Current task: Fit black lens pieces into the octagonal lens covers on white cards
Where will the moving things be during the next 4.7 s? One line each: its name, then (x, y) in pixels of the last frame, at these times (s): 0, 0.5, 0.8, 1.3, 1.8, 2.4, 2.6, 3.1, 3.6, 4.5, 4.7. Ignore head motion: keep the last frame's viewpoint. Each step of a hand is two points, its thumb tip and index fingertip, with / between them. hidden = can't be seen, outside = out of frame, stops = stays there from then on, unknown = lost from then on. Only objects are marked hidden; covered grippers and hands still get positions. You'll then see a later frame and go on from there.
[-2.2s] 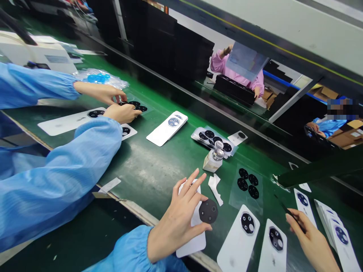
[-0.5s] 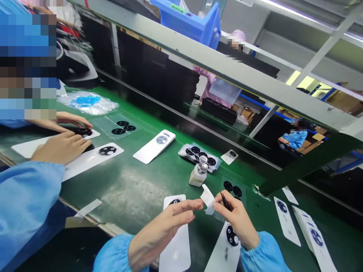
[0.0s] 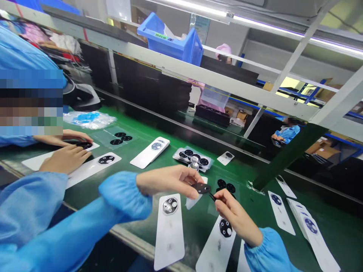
round black lens piece: (201, 188) (198, 202) (188, 217) (194, 221) (177, 203) (189, 197) (189, 198) (185, 200) (174, 190) (148, 210) (147, 213)
white wiping cloth: (194, 198) (189, 221) (201, 192) (195, 190) (204, 175) (194, 180) (193, 181) (199, 176) (195, 164) (202, 170) (201, 189)
left hand: (201, 202)/(204, 190) (189, 220)/(212, 200) (186, 243)/(203, 211) (195, 249)/(205, 209) (179, 219)/(183, 195) (188, 214)/(193, 187) (189, 216)/(195, 189) (186, 212)/(188, 191) (175, 196)/(173, 184) (148, 217)/(150, 200) (148, 220)/(150, 204)
right hand: (214, 200)/(213, 202) (206, 202)/(199, 195) (204, 191)/(200, 193) (199, 191)/(199, 189) (208, 178)/(206, 179) (198, 186)/(197, 186) (197, 179)/(197, 186) (198, 174)/(199, 178) (198, 164)/(199, 168) (206, 173)/(207, 175) (207, 193)/(207, 198)

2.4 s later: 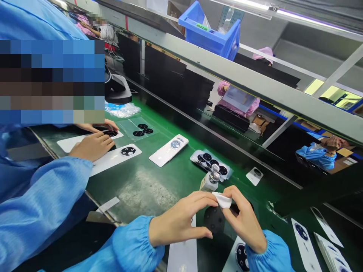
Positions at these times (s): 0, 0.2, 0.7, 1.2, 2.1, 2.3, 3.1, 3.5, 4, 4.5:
round black lens piece: (215, 219) (216, 221) (209, 220) (194, 201) (165, 218) (165, 222) (165, 228) (166, 235) (185, 230) (190, 231)
white wiping cloth: (223, 200) (222, 201) (227, 194) (221, 177) (235, 190) (230, 214) (224, 226) (222, 230) (214, 229) (213, 238)
left hand: (214, 242)/(221, 208) (215, 246)/(223, 211) (209, 236)/(213, 210) (195, 210)/(194, 194) (165, 228)/(168, 208) (165, 231)/(168, 212) (167, 238)/(168, 218) (164, 250)/(170, 224) (186, 243)/(184, 221) (190, 245)/(190, 222)
right hand: (223, 204)/(221, 204) (224, 197)/(221, 203) (224, 190)/(221, 192) (222, 176)/(221, 180) (232, 189)/(231, 190) (229, 212)/(227, 216) (223, 230)/(220, 233) (219, 229)/(219, 239) (215, 228)/(209, 230) (214, 238)/(210, 238)

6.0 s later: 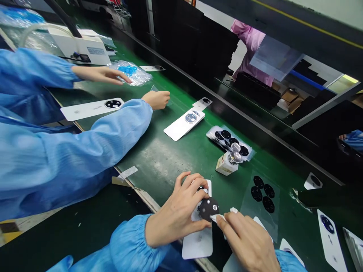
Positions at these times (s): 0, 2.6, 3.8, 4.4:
round black lens piece: (209, 209) (198, 179) (212, 194) (214, 196)
white wiping cloth: (218, 218) hidden (232, 188) (219, 189)
left hand: (212, 222)/(208, 203) (190, 169)/(207, 186) (207, 184)/(220, 202) (208, 185)/(221, 198)

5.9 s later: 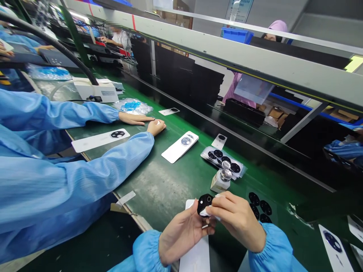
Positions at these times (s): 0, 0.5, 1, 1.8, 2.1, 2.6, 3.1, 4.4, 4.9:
round black lens piece: (205, 205) (207, 203) (207, 201) (207, 202) (208, 202) (209, 204) (209, 203) (208, 210) (210, 216)
white wiping cloth: (206, 212) (213, 197) (210, 205) (213, 208) (221, 200) (214, 201) (208, 196) (230, 219) (225, 216)
left hand: (200, 197)/(211, 206) (201, 196)/(214, 206) (202, 195)/(215, 205) (202, 196)/(214, 208) (202, 195)/(216, 207) (203, 197)/(219, 211) (203, 196)/(216, 208) (207, 219)/(207, 205) (210, 229)/(210, 210)
right hand: (214, 207)/(205, 209) (221, 198)/(213, 200) (221, 200)/(213, 205) (219, 202)/(214, 208) (228, 200)/(224, 204) (221, 198)/(215, 203) (217, 194)/(209, 198) (234, 220)/(227, 217) (233, 217)/(224, 216)

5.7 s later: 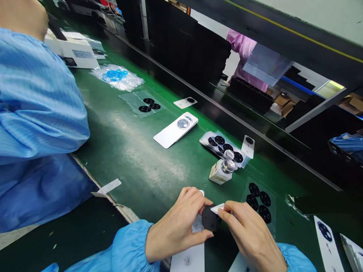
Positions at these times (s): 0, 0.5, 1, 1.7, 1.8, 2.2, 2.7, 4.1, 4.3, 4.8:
round black lens piece: (211, 218) (210, 219) (209, 217) (211, 217) (212, 218) (211, 217) (211, 218) (207, 202) stops
white wiping cloth: (218, 209) (218, 208) (219, 205) (226, 218) (225, 217) (224, 219) (214, 217) (229, 210) (225, 209) (223, 209)
left hand: (210, 231)/(212, 212) (210, 230)/(211, 212) (210, 229)/(211, 211) (212, 231)/(212, 212) (212, 232)/(213, 213) (210, 231)/(211, 211) (213, 233)/(213, 213) (210, 214)/(205, 199) stops
right hand: (228, 220)/(218, 213) (227, 219)/(218, 213) (231, 217)/(220, 211) (239, 229)/(226, 223) (236, 228)/(224, 221) (237, 229)/(225, 222) (223, 230)/(214, 223) (233, 215)/(226, 210) (231, 213)/(226, 215) (228, 213)/(222, 214)

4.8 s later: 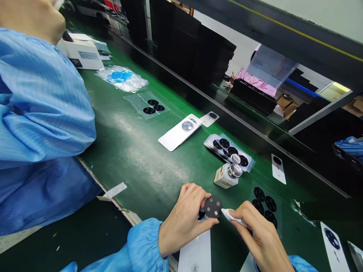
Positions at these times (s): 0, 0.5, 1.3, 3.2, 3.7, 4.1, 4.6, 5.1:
round black lens piece: (213, 207) (214, 208) (214, 208) (205, 189) (213, 200) (216, 203) (208, 213) (206, 212)
white wiping cloth: (231, 215) (225, 215) (218, 214) (247, 214) (250, 221) (253, 224) (250, 227) (241, 226)
left hand: (217, 219)/(211, 203) (217, 218)/(212, 203) (215, 217)/(213, 205) (200, 183)/(215, 195) (207, 194)/(224, 205) (209, 195)/(227, 210) (202, 195)/(215, 229) (199, 189)/(213, 229)
right hand: (236, 220)/(230, 221) (230, 217)/(224, 219) (225, 220)/(217, 217) (248, 219)/(244, 218) (252, 227)/(246, 225) (255, 229)/(250, 228) (253, 233)/(248, 232) (245, 231)/(238, 230)

